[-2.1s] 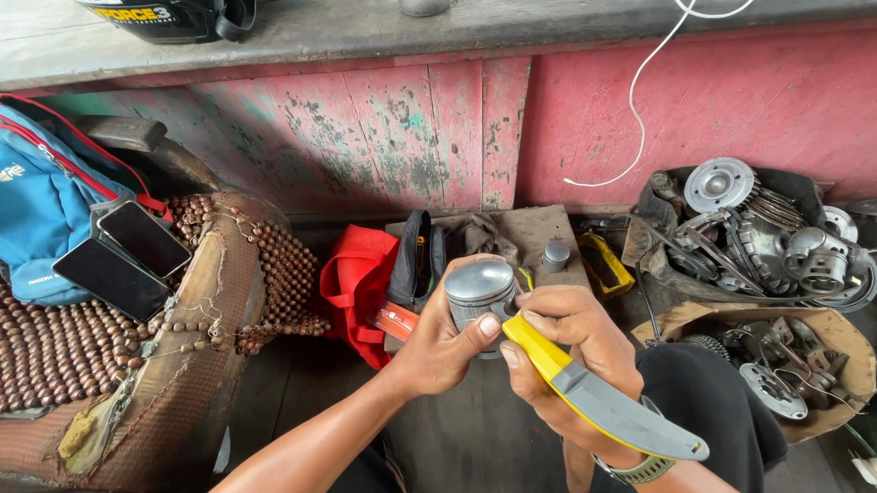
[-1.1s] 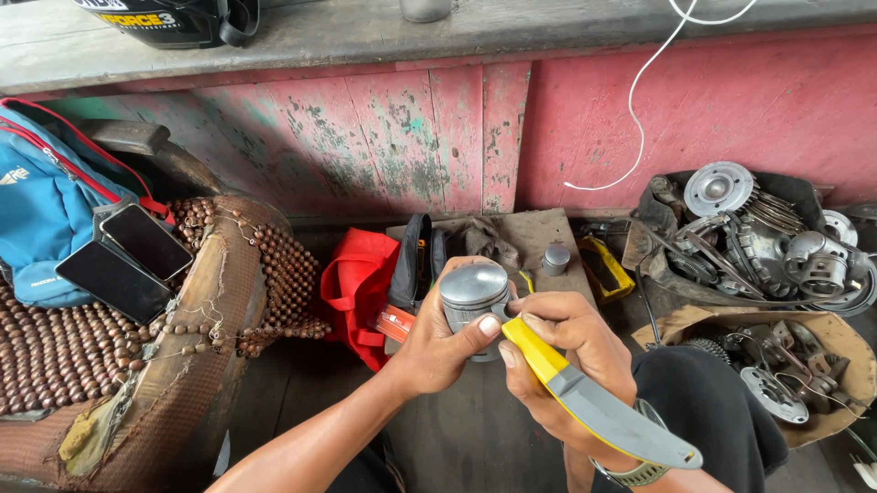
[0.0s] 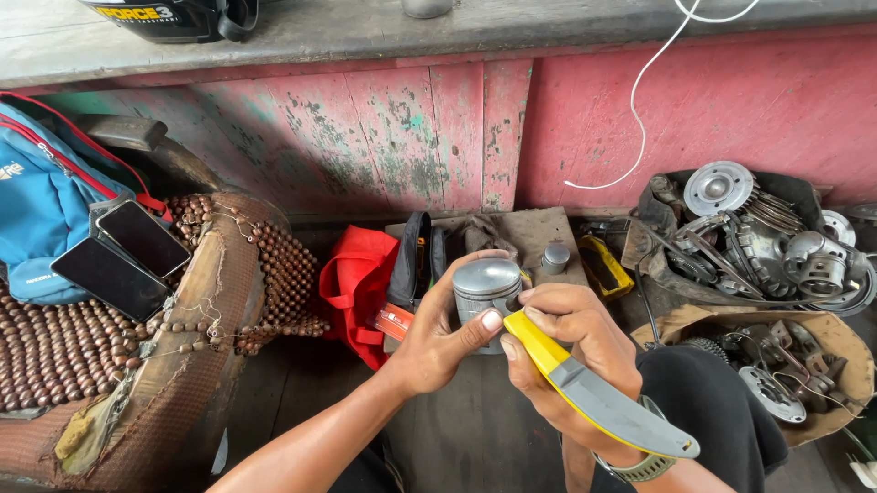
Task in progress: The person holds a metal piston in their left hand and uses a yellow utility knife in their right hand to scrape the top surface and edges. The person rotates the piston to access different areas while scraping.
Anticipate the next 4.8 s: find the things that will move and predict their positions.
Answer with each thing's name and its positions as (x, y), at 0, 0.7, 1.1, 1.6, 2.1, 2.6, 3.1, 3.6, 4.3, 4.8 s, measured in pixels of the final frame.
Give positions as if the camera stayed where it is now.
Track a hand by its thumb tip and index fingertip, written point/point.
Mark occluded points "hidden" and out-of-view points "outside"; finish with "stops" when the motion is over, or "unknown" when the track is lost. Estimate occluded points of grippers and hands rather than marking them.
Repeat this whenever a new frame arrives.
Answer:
metal piston: (486, 294) (483, 300) (485, 301) (482, 302) (480, 300) (486, 300) (483, 299) (462, 286) (418, 264) (426, 264)
yellow and grey utility knife: (582, 386) (590, 393) (589, 393) (588, 398) (587, 397) (590, 389) (588, 391) (567, 386) (508, 375) (512, 379)
left hand: (499, 317)/(506, 258) (503, 318)/(498, 265) (501, 322)/(501, 264) (503, 324)/(498, 264) (503, 323)/(496, 266) (502, 324)/(502, 264) (501, 322)/(498, 262) (480, 314)/(475, 247) (443, 300)/(416, 219) (447, 303)/(420, 218)
right hand: (512, 339)/(539, 333) (514, 337)/(542, 336) (513, 345)/(538, 338) (514, 346)/(540, 334) (511, 344)/(539, 336) (516, 346)/(535, 334) (514, 348)/(538, 336) (487, 340)/(519, 324) (473, 327)/(469, 320) (480, 330)/(478, 323)

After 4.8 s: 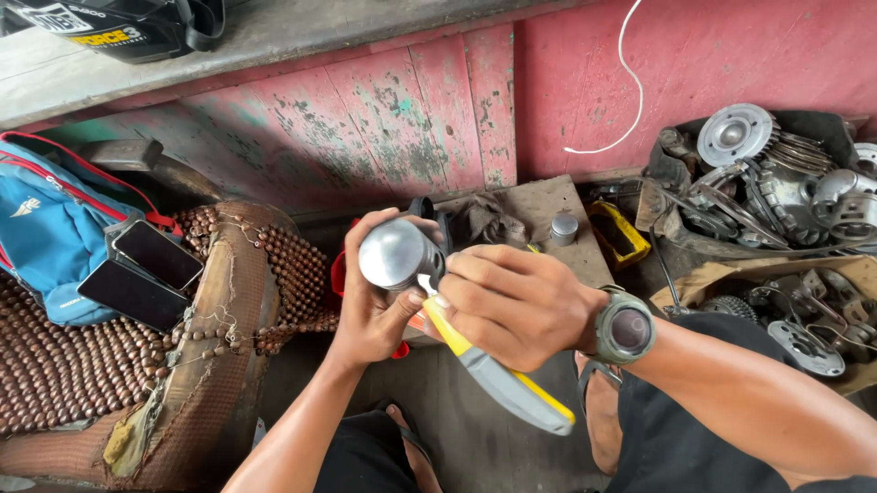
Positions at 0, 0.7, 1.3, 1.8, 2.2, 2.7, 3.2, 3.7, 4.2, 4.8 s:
metal piston: (399, 256) (440, 283) (429, 263) (426, 257) (433, 246) (438, 251) stops
yellow and grey utility knife: (485, 366) (575, 316) (504, 316) (508, 316) (548, 283) (545, 277) (544, 287) (539, 303) (538, 310) (539, 311)
left hand: (422, 294)/(389, 211) (463, 316)/(454, 247) (439, 264)/(429, 223) (439, 261)/(422, 220) (450, 258)/(435, 200) (458, 272)/(431, 207) (459, 273)/(431, 208) (464, 279)/(429, 208) (458, 272)/(434, 210) (453, 274)/(435, 225)
right hand: (447, 320)/(450, 313) (504, 269)/(531, 253) (464, 254)/(462, 254) (468, 264)/(468, 259) (472, 271)/(481, 246) (469, 274)/(480, 252) (468, 279)/(479, 254) (462, 287)/(472, 264) (463, 292)/(470, 267) (465, 291)/(499, 281)

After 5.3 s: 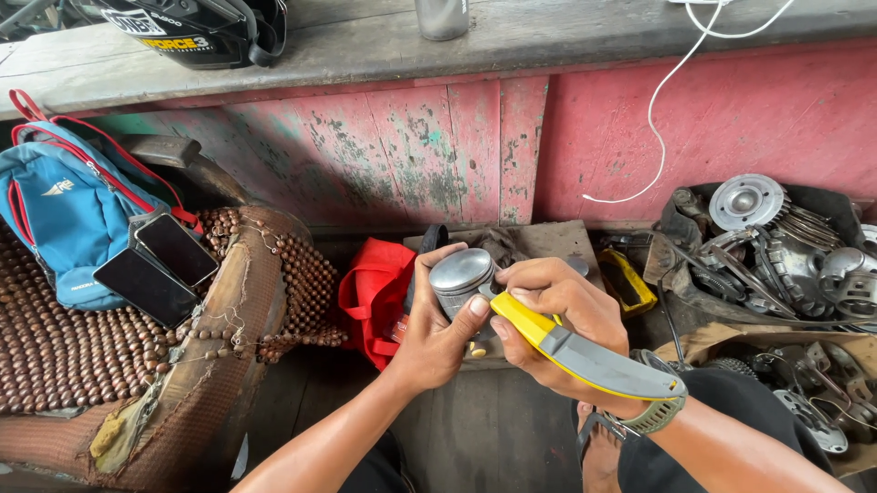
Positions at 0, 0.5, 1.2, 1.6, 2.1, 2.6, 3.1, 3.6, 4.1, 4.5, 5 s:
yellow and grey utility knife: (571, 351) (573, 352) (574, 350) (573, 346) (575, 347) (574, 355) (580, 343) (581, 342) (593, 335) (599, 318) (605, 297)
left hand: (485, 302)/(465, 253) (486, 303)/(462, 252) (487, 302)/(466, 251) (487, 300)/(464, 250) (485, 302)/(465, 251) (493, 317)/(471, 252) (493, 311)/(467, 250) (495, 312)/(469, 251) (498, 317)/(472, 252) (503, 319)/(476, 254) (507, 317)/(478, 254)
right hand: (499, 319)/(534, 315) (500, 321)/(536, 314) (502, 319)/(538, 312) (501, 319)/(533, 310) (503, 320)/(534, 311) (497, 322)/(528, 316) (505, 315)/(529, 306) (511, 316)/(532, 302) (517, 313)/(541, 298) (520, 310)/(542, 303) (527, 297)/(556, 294)

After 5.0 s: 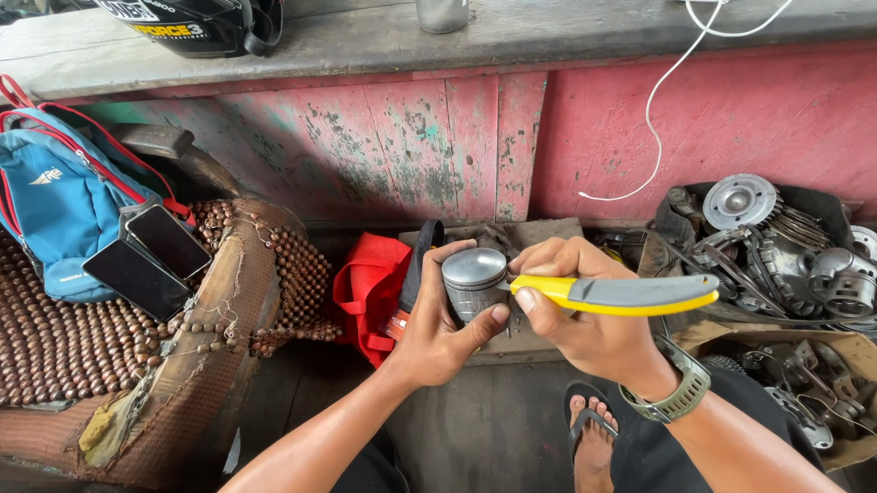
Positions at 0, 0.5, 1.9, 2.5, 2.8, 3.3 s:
yellow and grey utility knife: (603, 293) (598, 299) (614, 288) (619, 286) (624, 288) (619, 299)
right hand: (525, 292)/(554, 289) (519, 296)/(535, 296) (533, 285)/(553, 282) (539, 284)/(558, 278) (540, 285)/(559, 279) (537, 295)/(554, 284)

